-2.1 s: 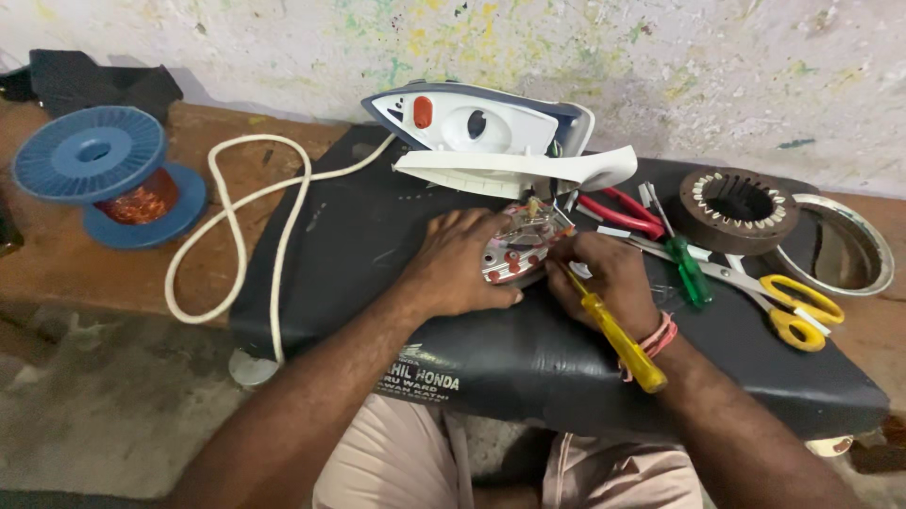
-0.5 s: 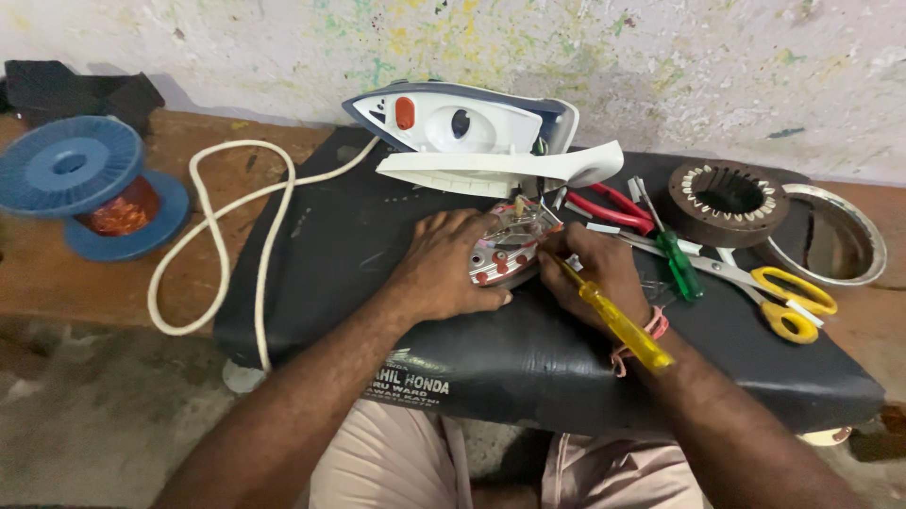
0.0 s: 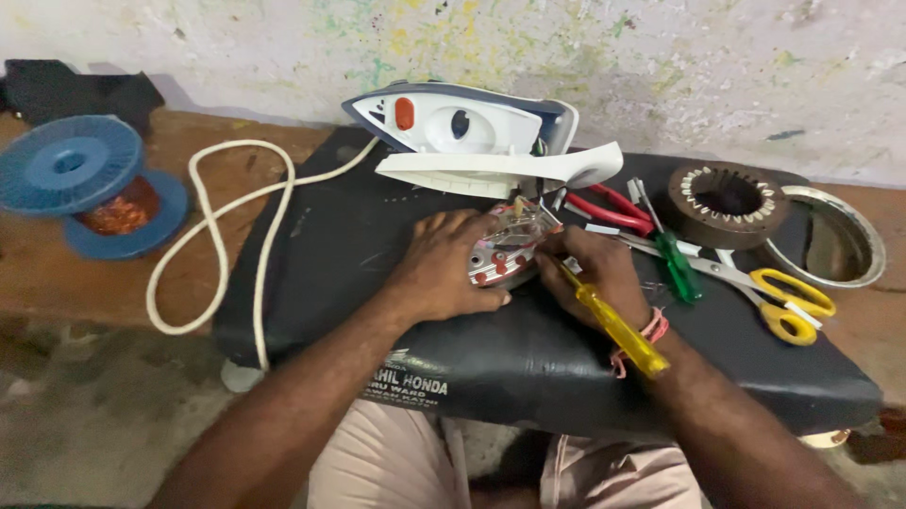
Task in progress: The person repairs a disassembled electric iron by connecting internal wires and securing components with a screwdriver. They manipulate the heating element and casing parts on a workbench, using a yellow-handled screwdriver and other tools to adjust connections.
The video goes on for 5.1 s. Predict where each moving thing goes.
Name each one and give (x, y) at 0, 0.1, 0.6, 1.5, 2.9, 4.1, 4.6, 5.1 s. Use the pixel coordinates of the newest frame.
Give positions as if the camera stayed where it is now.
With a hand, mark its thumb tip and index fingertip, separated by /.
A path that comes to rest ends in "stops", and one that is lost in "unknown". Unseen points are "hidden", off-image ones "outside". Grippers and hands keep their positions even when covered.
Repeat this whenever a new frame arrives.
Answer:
yellow-handled screwdriver: (593, 303) (595, 298) (593, 303) (592, 302) (667, 290) (627, 277) stops
metal iron soleplate with heating element: (507, 247) (507, 247) (508, 246) (507, 248) (499, 243) (491, 244) (488, 214) (491, 247)
left hand: (501, 302)/(496, 218) (500, 302)/(496, 217) (501, 303)/(494, 214) (499, 302)/(494, 219) (463, 288)/(459, 224) (455, 283)/(441, 227) (430, 246)/(419, 215) (449, 289)/(439, 247)
right hand: (541, 261)/(550, 251) (542, 260)/(551, 250) (540, 260)/(547, 251) (539, 258)/(549, 249) (667, 247)/(667, 232) (557, 243)/(555, 220) (546, 247)/(552, 221) (586, 237)/(592, 214)

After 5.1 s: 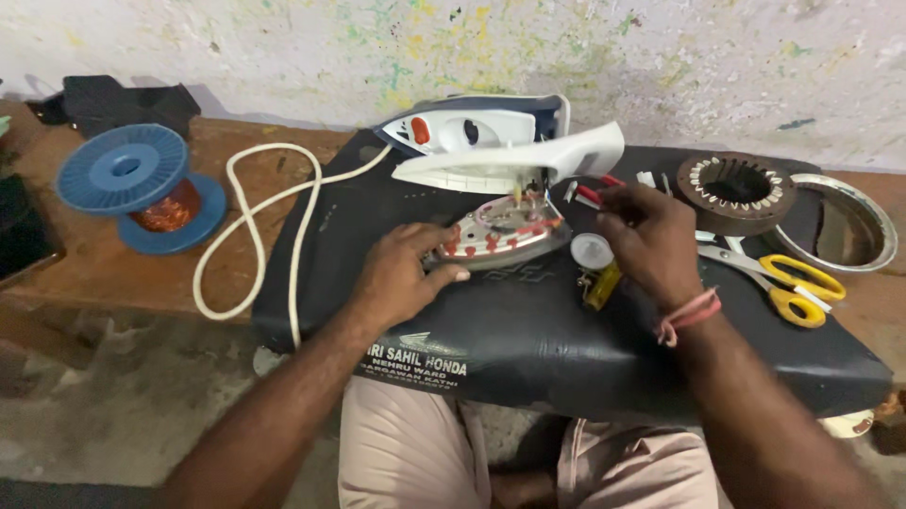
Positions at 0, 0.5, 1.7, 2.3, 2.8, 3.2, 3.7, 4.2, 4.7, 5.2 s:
left hand: (465, 272)/(454, 233) (462, 269)/(459, 242) (466, 241)/(478, 235) (463, 244)/(481, 238) (467, 245)/(485, 206) (468, 239)/(478, 218) (456, 223)/(460, 223) (453, 220)/(459, 216) (455, 222)/(462, 215) (463, 236)/(464, 216)
right hand: (596, 220)/(601, 198) (482, 257)/(494, 241) (503, 267)/(510, 256) (503, 266)/(512, 256) (503, 265)/(512, 255) (504, 266)/(513, 255) (503, 265)/(512, 254) (503, 266)/(514, 255) (505, 265)/(514, 255) (534, 269)/(547, 258)

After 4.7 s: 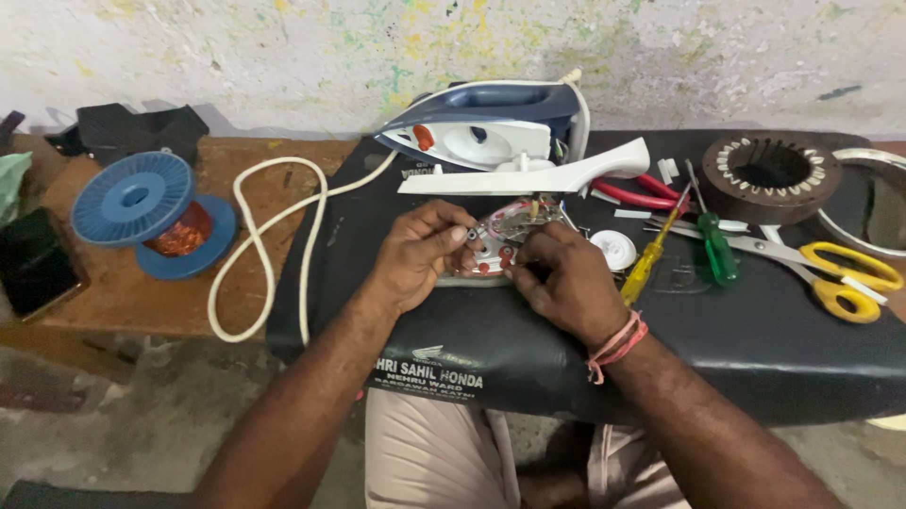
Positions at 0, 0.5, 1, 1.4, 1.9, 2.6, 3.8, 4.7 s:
yellow-handled screwdriver: (654, 249) (654, 249) (660, 241) (693, 224) (693, 233) stops
left hand: (458, 233)/(466, 225) (467, 246)/(468, 225) (465, 247)/(474, 224) (461, 235)/(471, 215) (418, 221)/(427, 202) (482, 236)/(487, 212) (447, 258)/(460, 245) (457, 265)/(462, 254)
right hand: (513, 274)/(521, 263) (541, 278)/(553, 267) (629, 288)/(652, 257) (648, 267)/(658, 252) (518, 284)/(512, 263) (538, 266)/(540, 257) stops

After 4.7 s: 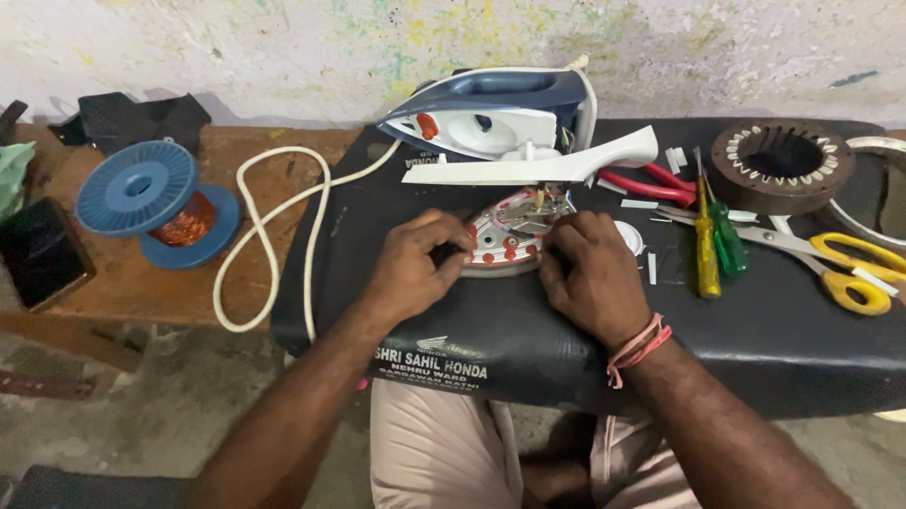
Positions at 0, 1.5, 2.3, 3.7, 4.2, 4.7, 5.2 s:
metal iron soleplate with heating element: (510, 235) (509, 233) (511, 230) (554, 228) stops
white plastic iron cover: (532, 167) (532, 167) (532, 167) (531, 131) stops
left hand: (463, 255)/(469, 244) (469, 250)/(465, 238) (451, 203)/(446, 172) (421, 145)/(435, 121) (408, 143)/(434, 122) (411, 150)/(435, 128) (410, 152)/(436, 130)
right hand: (545, 256)/(549, 247) (535, 260)/(543, 243) (533, 264)/(539, 246) (505, 205)/(506, 187) (456, 175)/(468, 167) (421, 155)/(434, 155) (422, 153)/(435, 153)

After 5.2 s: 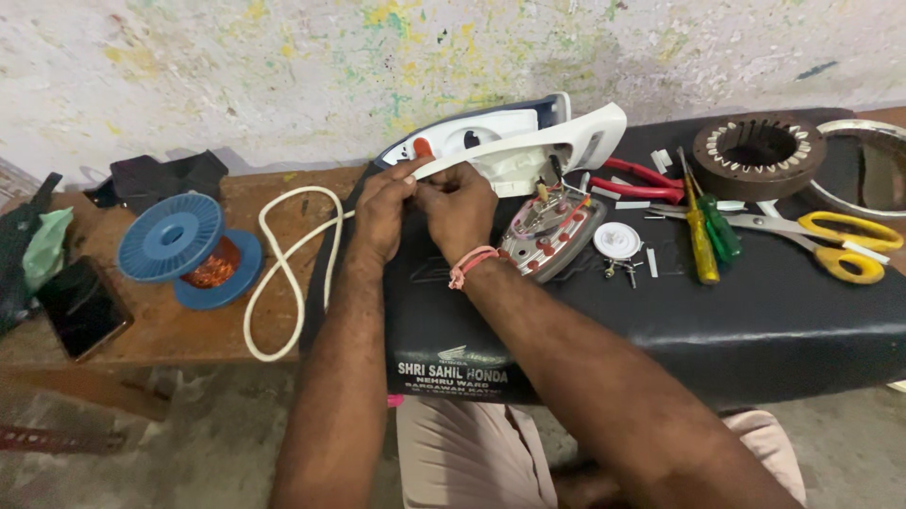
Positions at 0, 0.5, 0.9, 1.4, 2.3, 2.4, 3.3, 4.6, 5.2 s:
left hand: (410, 184)/(432, 162) (406, 180)/(429, 160) (412, 196)/(430, 159) (425, 185)/(432, 161) (421, 186)/(429, 162) (419, 188)/(428, 161) (422, 188)/(428, 160) (420, 190)/(429, 182) (410, 184)/(411, 163)
right hand: (421, 183)/(433, 182) (420, 182)/(430, 181) (421, 181)/(428, 181) (427, 181)/(432, 178) (420, 185)/(434, 190) (420, 182)/(436, 194) (420, 182)/(432, 185) (429, 191)/(434, 204) (427, 184)/(433, 183)

